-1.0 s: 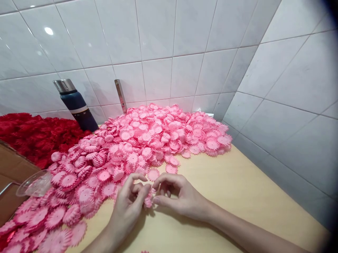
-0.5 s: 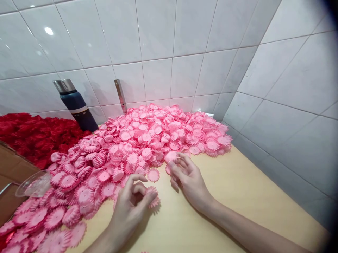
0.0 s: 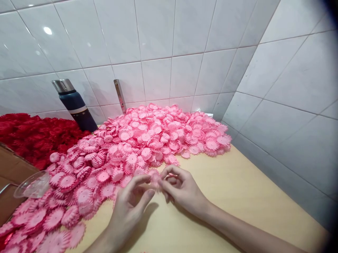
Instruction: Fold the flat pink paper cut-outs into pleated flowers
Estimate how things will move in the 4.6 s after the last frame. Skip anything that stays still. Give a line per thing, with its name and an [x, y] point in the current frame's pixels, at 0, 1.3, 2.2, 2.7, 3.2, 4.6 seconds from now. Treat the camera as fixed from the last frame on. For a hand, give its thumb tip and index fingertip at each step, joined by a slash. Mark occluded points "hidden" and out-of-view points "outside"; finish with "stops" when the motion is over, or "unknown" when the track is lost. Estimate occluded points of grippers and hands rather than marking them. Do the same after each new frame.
small stack of pink pleated cut-outs: hidden hidden [147, 190] [149, 197] [150, 194] [151, 200]
left hand: [154, 188]/[153, 181] [156, 196]/[193, 234] [152, 185]/[151, 184] [154, 189]/[153, 193] [158, 189]/[155, 189] [155, 186]/[157, 201]
right hand: [156, 181]/[161, 180] [165, 237]/outside [151, 186]/[147, 188] [153, 182]/[153, 187] [158, 173]/[157, 170] [153, 190]/[150, 194]

